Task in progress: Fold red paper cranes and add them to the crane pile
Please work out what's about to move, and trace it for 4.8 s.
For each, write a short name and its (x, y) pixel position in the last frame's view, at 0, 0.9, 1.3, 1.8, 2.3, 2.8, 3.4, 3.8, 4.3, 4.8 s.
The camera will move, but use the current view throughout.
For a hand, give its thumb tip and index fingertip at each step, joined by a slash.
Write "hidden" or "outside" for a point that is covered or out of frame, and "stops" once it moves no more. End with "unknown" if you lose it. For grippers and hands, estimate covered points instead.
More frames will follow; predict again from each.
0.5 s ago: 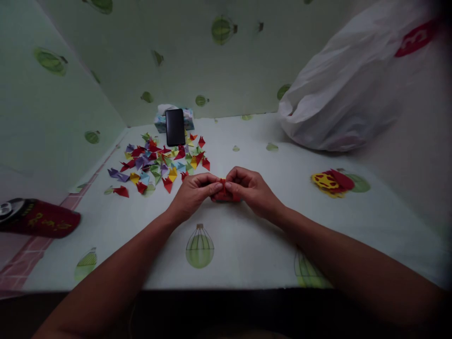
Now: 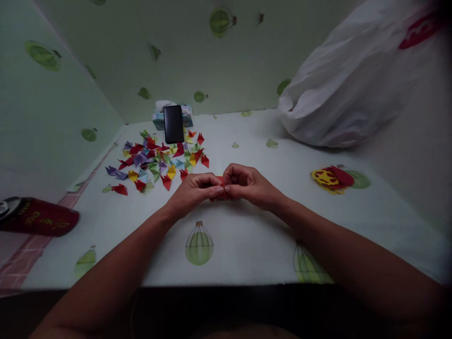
left hand: (228, 190)/(223, 193) (220, 181)/(215, 187) (221, 178)/(217, 186) (221, 177)/(219, 182) (223, 180)/(219, 185) (223, 188)/(218, 192) (223, 191)/(220, 195) (225, 193)/(220, 198) (222, 181)/(217, 187) (220, 177)/(215, 191)
right hand: (221, 191)/(229, 186) (215, 189)/(222, 199) (217, 186)/(224, 200) (220, 183)/(224, 194) (221, 183)/(227, 189) (221, 188)/(228, 194) (219, 189)/(228, 199) (220, 190)/(226, 201) (216, 187)/(225, 196) (214, 193)/(225, 201)

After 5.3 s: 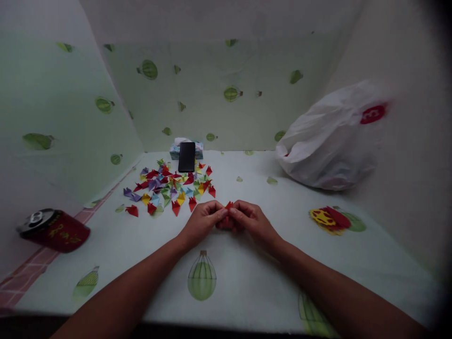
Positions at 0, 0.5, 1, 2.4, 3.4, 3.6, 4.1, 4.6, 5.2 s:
left hand: (231, 209)/(225, 218) (234, 215)/(230, 222) (228, 209)/(226, 214) (231, 208)/(230, 215) (233, 209)/(230, 214) (232, 210)/(229, 215) (233, 209)/(230, 214) (232, 209)/(229, 216) (230, 209)/(228, 209)

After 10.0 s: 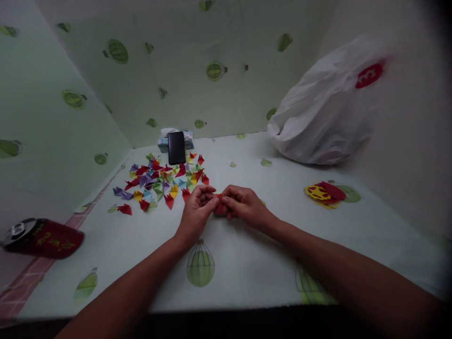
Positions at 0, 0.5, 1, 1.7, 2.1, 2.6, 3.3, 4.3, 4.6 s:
left hand: (221, 197)/(215, 192) (221, 196)/(217, 198) (223, 198)/(219, 199) stops

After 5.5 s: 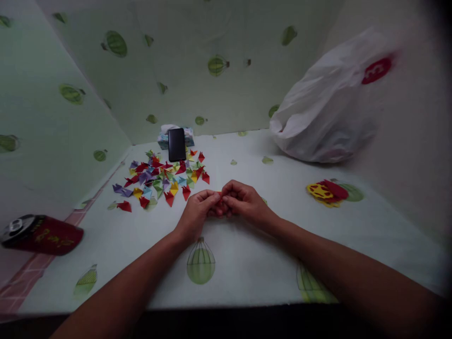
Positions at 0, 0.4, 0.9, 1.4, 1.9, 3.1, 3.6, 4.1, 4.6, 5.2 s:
right hand: (222, 200)/(224, 199) (220, 199)/(223, 198) (219, 196)/(224, 199) (222, 191)/(226, 199) (222, 193)/(226, 198) stops

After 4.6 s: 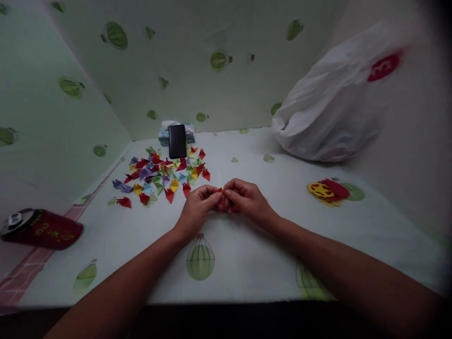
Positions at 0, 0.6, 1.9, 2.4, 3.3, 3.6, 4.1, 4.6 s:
right hand: (223, 192)/(225, 196) (222, 192)/(225, 196) (221, 193)/(226, 195) (222, 193)/(227, 198) (221, 194)/(227, 201) (219, 193)/(223, 208) (221, 194)/(226, 198) (221, 195)/(227, 199)

